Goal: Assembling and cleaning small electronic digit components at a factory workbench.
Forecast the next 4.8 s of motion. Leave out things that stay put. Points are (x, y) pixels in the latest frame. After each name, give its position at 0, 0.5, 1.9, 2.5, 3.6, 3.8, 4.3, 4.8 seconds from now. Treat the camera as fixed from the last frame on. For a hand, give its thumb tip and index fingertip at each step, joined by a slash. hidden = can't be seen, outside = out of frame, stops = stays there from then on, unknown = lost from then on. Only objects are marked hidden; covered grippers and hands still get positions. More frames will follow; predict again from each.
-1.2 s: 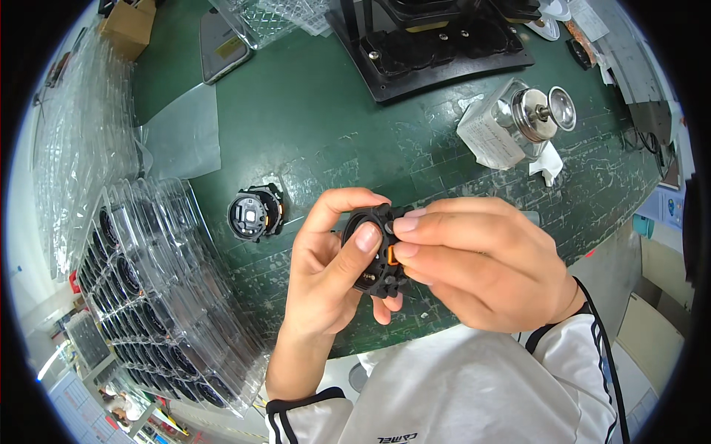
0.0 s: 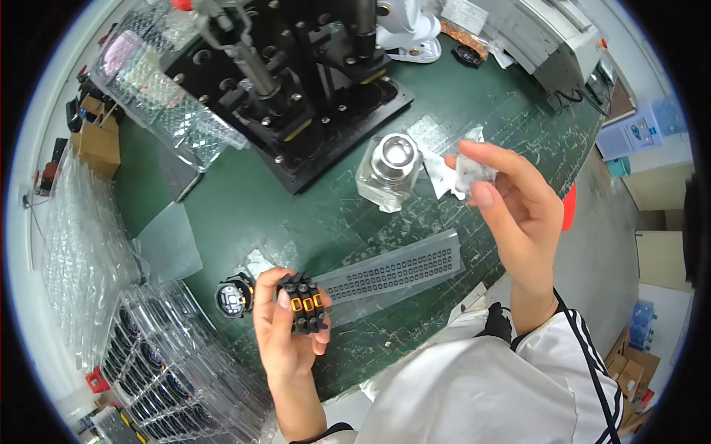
stack of black watch cases with orange buttons: (304, 304) (323, 317) (292, 308) (294, 316) (294, 316) (297, 312) (307, 300) (202, 317)
crumpled white wipe: (472, 172) (339, 294) (319, 316) (316, 315) (316, 311) (324, 291) (317, 263) (320, 281)
left hand: (275, 291)/(284, 273) (298, 304)/(307, 278) (261, 297)/(268, 270) (261, 311)/(276, 270) (266, 305)/(273, 275) (269, 304)/(279, 272) (285, 287)/(288, 261) (182, 310)/(175, 295)
right hand: (477, 192)/(469, 156) (362, 306)/(332, 303) (346, 321)/(309, 322) (337, 331)/(306, 331) (336, 325)/(311, 328) (345, 303)/(323, 304) (353, 269)/(324, 268) (347, 279)/(326, 279)

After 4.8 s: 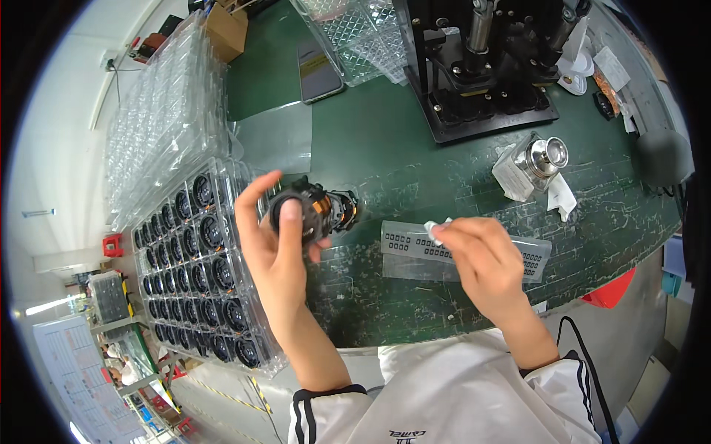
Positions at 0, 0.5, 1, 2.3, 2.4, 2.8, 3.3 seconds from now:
stack of black watch cases with orange buttons: (303, 214) (315, 213) (337, 208) (390, 264) (400, 278) (399, 298) (402, 301)
short stack of black watch cases with orange buttons: (343, 210) (343, 210) (343, 210) (404, 253) (418, 268) (425, 291) (433, 279)
crumpled white wipe: (434, 231) (432, 246) (431, 255) (443, 267) (450, 279) (452, 300) (453, 292)
left hand: (289, 198)/(282, 182) (318, 203)/(311, 198) (333, 229)/(350, 179) (433, 279)/(403, 217) (445, 289)/(414, 229) (447, 302)/(409, 245) (432, 303)/(404, 254)
right hand: (455, 240)/(444, 231) (449, 254)/(444, 243) (446, 262)/(445, 251) (454, 266)/(450, 251) (459, 276)/(454, 265) (458, 297)/(452, 290) (439, 299)/(440, 274)

